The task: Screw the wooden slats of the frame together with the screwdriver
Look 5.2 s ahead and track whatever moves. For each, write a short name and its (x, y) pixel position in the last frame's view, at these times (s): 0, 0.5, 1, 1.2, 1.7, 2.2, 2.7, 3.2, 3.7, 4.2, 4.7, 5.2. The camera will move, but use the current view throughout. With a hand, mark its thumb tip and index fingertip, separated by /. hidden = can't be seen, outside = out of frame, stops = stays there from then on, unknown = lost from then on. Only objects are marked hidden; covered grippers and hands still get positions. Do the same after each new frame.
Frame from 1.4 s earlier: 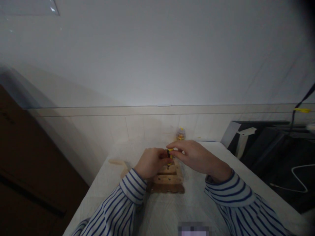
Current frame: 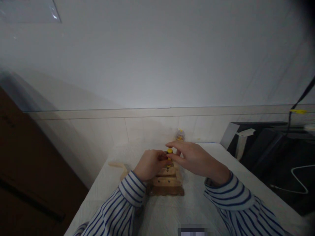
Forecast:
right hand: (169, 155)/(166, 146) (170, 153)/(167, 153) (170, 154)/(169, 154) (170, 154)/(169, 153) (170, 155)/(165, 149) (170, 155)/(168, 153) (170, 156)/(170, 155) (168, 156)/(166, 147) (171, 155)/(167, 155) (171, 156)/(169, 155) (169, 156)/(167, 152) (170, 155)/(164, 154)

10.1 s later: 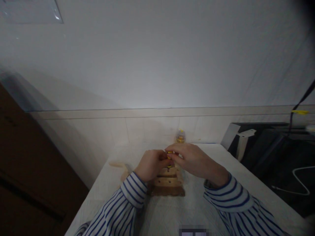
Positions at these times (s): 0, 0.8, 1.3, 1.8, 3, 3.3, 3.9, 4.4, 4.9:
right hand: (169, 155)/(165, 154) (170, 154)/(168, 153) (170, 155)/(170, 153) (170, 154)/(170, 153) (171, 154)/(170, 153) (171, 154)/(170, 152) (170, 154)/(171, 153) (170, 154)/(166, 147) (172, 154)/(168, 154)

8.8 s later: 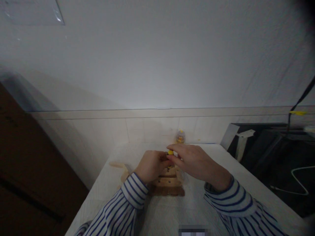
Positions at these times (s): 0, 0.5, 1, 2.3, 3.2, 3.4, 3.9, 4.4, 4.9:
left hand: (174, 161)/(173, 162) (173, 162)/(172, 163) (174, 162)/(174, 161) (172, 162)/(170, 164) (174, 162)/(173, 165) (173, 162)/(173, 163) (173, 162)/(170, 164) (169, 166)/(169, 166) (149, 169)/(150, 167)
right hand: (170, 157)/(167, 149) (171, 155)/(169, 156) (171, 155)/(171, 156) (172, 157)/(167, 155) (171, 157)/(171, 156) (170, 157)/(171, 155) (168, 156)/(166, 149) (170, 156)/(165, 154) (169, 158)/(165, 154)

